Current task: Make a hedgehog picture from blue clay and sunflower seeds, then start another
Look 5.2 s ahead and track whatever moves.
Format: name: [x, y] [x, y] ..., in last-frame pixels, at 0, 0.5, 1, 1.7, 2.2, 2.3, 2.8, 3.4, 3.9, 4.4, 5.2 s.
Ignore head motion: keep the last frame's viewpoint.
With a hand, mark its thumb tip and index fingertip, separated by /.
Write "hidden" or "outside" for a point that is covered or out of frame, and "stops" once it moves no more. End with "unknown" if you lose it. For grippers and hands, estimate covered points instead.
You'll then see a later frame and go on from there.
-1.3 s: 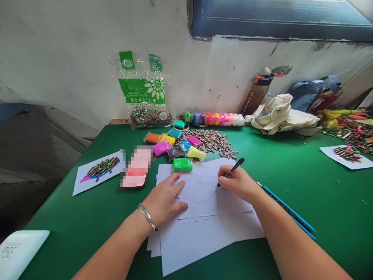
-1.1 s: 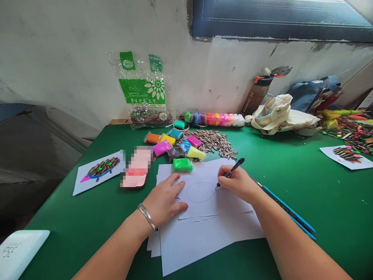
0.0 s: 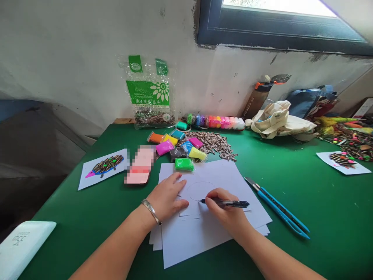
black pen: [224, 203] [225, 204] [240, 194] [236, 199] [236, 198] [242, 193] [228, 207] [234, 198] [235, 195] stops
right hand: [208, 199]/[206, 202] [209, 201]/[208, 206] [223, 193]/[223, 199] [219, 196]/[218, 202] [221, 196]/[221, 202] [224, 192]/[224, 199] [211, 204]/[210, 208] [218, 193]/[217, 200] [219, 191]/[222, 204] [218, 192]/[221, 204] [220, 188]/[221, 201]

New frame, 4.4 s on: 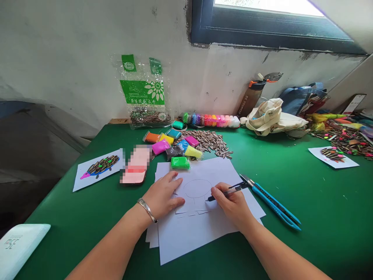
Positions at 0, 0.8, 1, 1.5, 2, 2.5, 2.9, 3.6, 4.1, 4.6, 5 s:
black pen: [227, 191] [228, 190] [228, 189] [227, 190] [227, 190] [226, 191] [227, 191] [220, 205] stops
right hand: [213, 189]/[215, 200] [214, 185]/[216, 197] [214, 185]/[216, 197] [213, 186]/[215, 197] [213, 188]/[219, 201] [213, 189]/[218, 201] [213, 188]/[218, 201] [203, 200]/[201, 199] [204, 199]/[203, 202] [206, 200]/[204, 203] [205, 200]/[204, 206]

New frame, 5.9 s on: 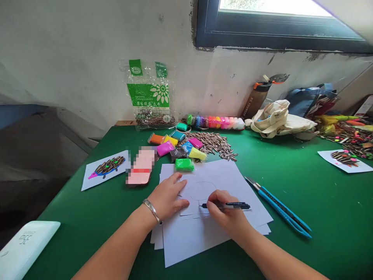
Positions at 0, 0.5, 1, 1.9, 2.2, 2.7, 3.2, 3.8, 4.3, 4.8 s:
black pen: [225, 205] [224, 205] [217, 183] [211, 194] stops
right hand: [211, 203]/[210, 207] [210, 201]/[208, 205] [202, 183]/[200, 184] [198, 191]/[196, 192] stops

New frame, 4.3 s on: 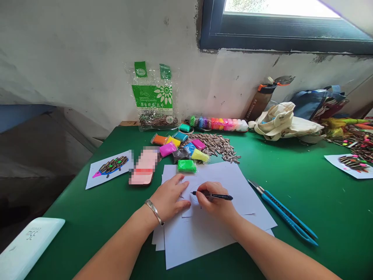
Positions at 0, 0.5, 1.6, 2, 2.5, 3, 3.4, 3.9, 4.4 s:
black pen: [212, 195] [211, 196] [215, 194] [209, 199] [212, 197] [213, 195] [214, 194] [243, 169] [231, 179]
left hand: [189, 203]/[190, 184] [189, 203]/[190, 184] [189, 205]/[190, 185] [188, 206]/[191, 186] [189, 206]/[191, 185] [189, 207]/[191, 185] [189, 207]/[191, 185] [190, 206]/[191, 185] [182, 177]/[183, 174]
right hand: [200, 193]/[198, 195] [200, 193]/[198, 195] [202, 194]/[199, 197] [196, 200]/[194, 201] [201, 197]/[199, 201] [203, 196]/[200, 200] [204, 194]/[201, 198] [229, 164]/[226, 158] [238, 174]/[224, 165]

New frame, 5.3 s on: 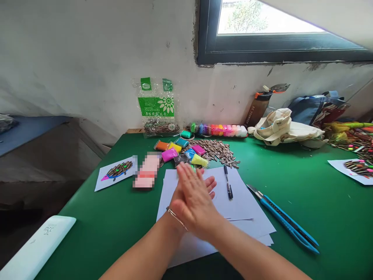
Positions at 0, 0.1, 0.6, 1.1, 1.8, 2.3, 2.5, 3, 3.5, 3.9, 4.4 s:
piece of yellow clay: hidden hidden [203, 195] [198, 181] [199, 180] [200, 181] [201, 184] stops
left hand: [194, 171]/[205, 166] [188, 171]/[210, 169] [209, 184]/[214, 185] [199, 174]/[203, 179] [201, 175]/[202, 184] [205, 179]/[200, 176] [206, 180]/[201, 178] [206, 181]/[203, 185] [206, 182]/[206, 184] [203, 178]/[204, 186] [205, 182]/[202, 190]
right hand: [175, 200]/[180, 168] [188, 185]/[192, 160] [201, 174]/[201, 160] [198, 183]/[193, 181] [198, 183]/[192, 184] [202, 178]/[197, 184] [202, 181]/[197, 182] [203, 177]/[200, 178] [203, 179]/[207, 187] [200, 183]/[204, 193] [201, 183]/[199, 186]

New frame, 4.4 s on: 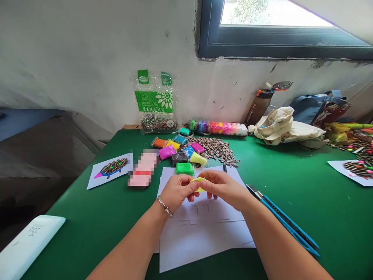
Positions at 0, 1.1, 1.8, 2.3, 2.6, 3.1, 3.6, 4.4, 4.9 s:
right hand: [199, 183]/[197, 185] [201, 181]/[205, 187] [200, 183]/[202, 184] [198, 188]/[204, 193] [200, 190]/[202, 195] [201, 181]/[205, 190] [200, 181]/[206, 189] [205, 182]/[202, 187] [201, 182]/[202, 189]

